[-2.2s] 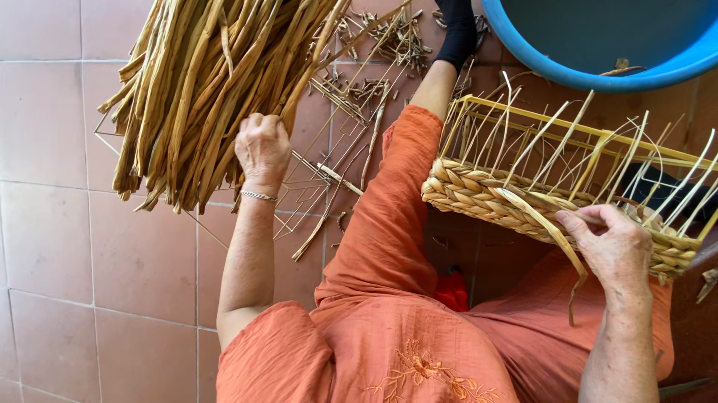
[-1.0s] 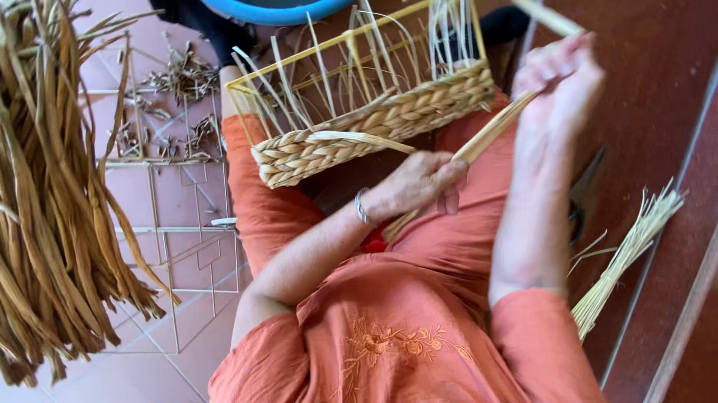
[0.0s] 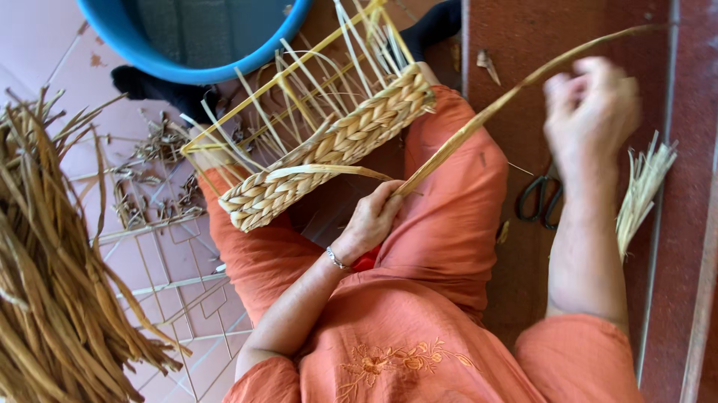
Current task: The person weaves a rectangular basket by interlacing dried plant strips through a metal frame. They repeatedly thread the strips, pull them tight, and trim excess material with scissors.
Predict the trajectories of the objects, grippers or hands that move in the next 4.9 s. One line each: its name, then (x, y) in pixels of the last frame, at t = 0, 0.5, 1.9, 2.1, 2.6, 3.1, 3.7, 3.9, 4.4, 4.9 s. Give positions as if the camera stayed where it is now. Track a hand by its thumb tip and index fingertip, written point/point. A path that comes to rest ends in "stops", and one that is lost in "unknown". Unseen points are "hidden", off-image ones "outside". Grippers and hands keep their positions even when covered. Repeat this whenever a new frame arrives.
black-handled scissors: (543, 190) (543, 190) (543, 190) (543, 190) (543, 190) (545, 176) (548, 185) (520, 189) (462, 216) (457, 215)
dried plant strip: (482, 118) (494, 153) (449, 229) (441, 219) (453, 231) (476, 233) (471, 237) (467, 220) (521, 216) (517, 231)
left hand: (400, 198)/(405, 186) (384, 194)/(375, 169) (408, 182)/(412, 168) (414, 191)/(413, 180) (418, 194)/(418, 184) (416, 183)/(416, 182) (415, 176)/(421, 173) (416, 170)/(420, 167) (410, 168)/(418, 169) (410, 165)/(418, 169)
right hand: (552, 83)/(570, 75) (424, 180)/(431, 176) (425, 173)/(421, 172) (426, 175)/(425, 168) (427, 173)/(424, 167) (524, 196)/(545, 187) (530, 180)/(543, 176) (501, 211)/(539, 168) (447, 255)/(472, 197) (442, 255)/(470, 202)

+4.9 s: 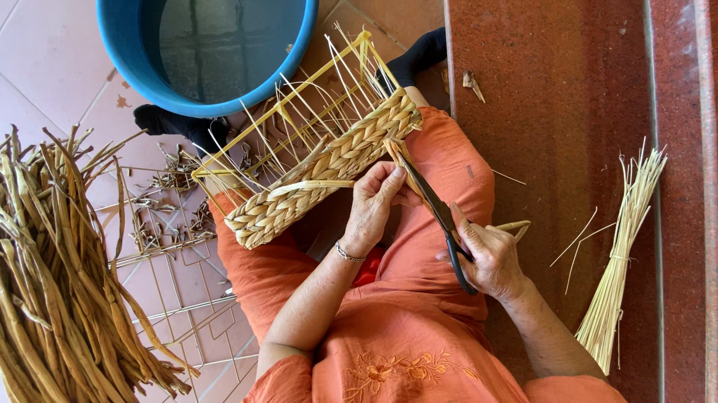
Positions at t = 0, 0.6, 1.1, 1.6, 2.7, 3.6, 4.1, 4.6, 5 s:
black-handled scissors: (440, 213) (439, 215) (549, 151) (515, 155) stops
dried plant strip: (505, 227) (503, 231) (459, 205) (449, 199) (362, 155) (397, 149) (427, 136) (413, 141) (422, 148)
left hand: (398, 170)/(407, 175) (414, 187)/(424, 190) (385, 185)/(379, 175) (371, 216)/(365, 212) (276, 217)/(270, 209) (295, 180)/(298, 167) (312, 185)/(297, 190) (295, 208)/(290, 197) (297, 174)/(287, 170)
right hand: (434, 255)/(456, 201) (433, 253)/(454, 199) (529, 166)/(565, 148) (498, 166)/(504, 152) (282, 192)/(291, 183) (311, 170)/(312, 162) (310, 156)/(322, 155) (309, 178)/(326, 157) (323, 178)/(344, 174)

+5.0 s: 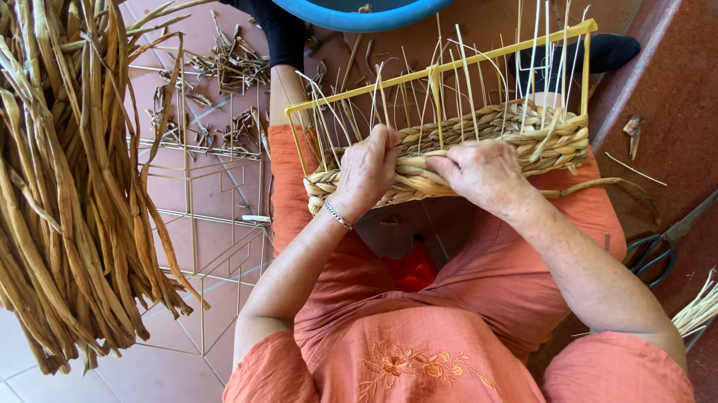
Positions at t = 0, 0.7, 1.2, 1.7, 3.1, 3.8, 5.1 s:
dried plant strip: (578, 187) (561, 158) (560, 97) (568, 107) (562, 168) (564, 170) (546, 183)
left hand: (398, 145)/(392, 138) (418, 146)/(420, 143) (405, 161)/(409, 160) (421, 176)/(421, 163) (415, 142)/(409, 144) (402, 134)/(392, 110) (416, 132)/(415, 123)
right hand: (429, 164)/(452, 167) (440, 170)/(446, 153) (439, 122)/(446, 126) (440, 141)/(451, 141) (447, 154)/(468, 149) (454, 135)/(471, 138) (448, 132)/(446, 126)

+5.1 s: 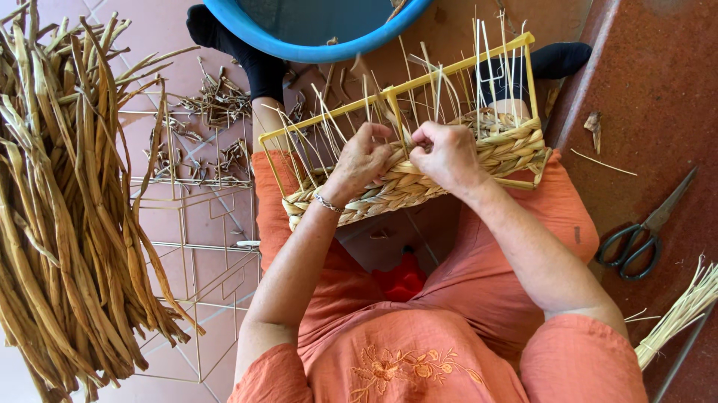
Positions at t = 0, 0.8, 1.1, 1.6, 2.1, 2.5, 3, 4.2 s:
woven basket on yellow metal frame: (404, 134) (403, 139) (410, 138) (397, 147) (390, 148) (391, 145) (388, 148) (397, 145)
left hand: (388, 148)/(387, 139) (334, 154)/(340, 147) (263, 190)/(261, 182) (271, 169)/(275, 171) (260, 161)/(267, 162) (305, 168)/(302, 157) (381, 168)/(387, 164) (342, 185)/(334, 169)
right hand: (418, 145)/(414, 139) (416, 155)/(424, 151) (417, 150)/(420, 134) (402, 157)/(421, 166) (400, 181)/(415, 190) (420, 173)/(425, 172) (450, 166)/(442, 171) (423, 166)/(442, 171)

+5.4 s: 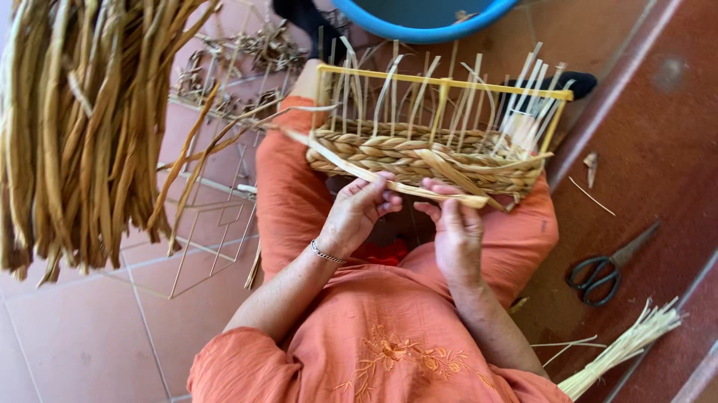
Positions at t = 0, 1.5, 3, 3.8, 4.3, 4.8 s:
woven basket on yellow metal frame: (435, 134) (463, 131) stops
dried plant strip: (353, 170) (563, 175) (585, 173) (588, 171) (562, 146) (561, 183)
left hand: (378, 180)/(389, 177) (444, 158)/(457, 147) (461, 164)/(470, 153) (460, 157)/(485, 138) (492, 159)/(491, 155) (495, 152)/(497, 145)
right hand: (454, 200)/(438, 188) (478, 181)/(498, 170) (487, 169)/(497, 165) (490, 179)/(495, 179) (496, 164)/(493, 167) (494, 173)/(494, 161)

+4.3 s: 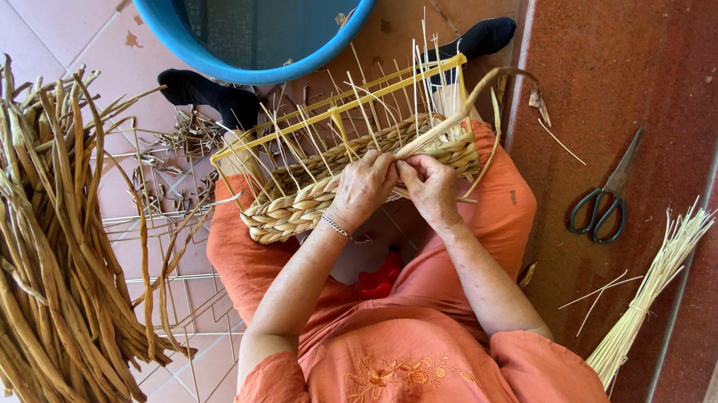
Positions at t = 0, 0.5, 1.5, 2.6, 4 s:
dried plant strip: (454, 118) (470, 155) (456, 154) (445, 190) (533, 122)
left hand: (392, 164)/(389, 160) (392, 156)/(389, 149) (372, 153)/(354, 127) (387, 164)/(383, 162) (390, 177)/(401, 148)
right hand: (403, 163)/(403, 166) (403, 173)/(399, 161) (461, 153)/(477, 150) (421, 157)/(426, 152) (428, 145)/(436, 143)

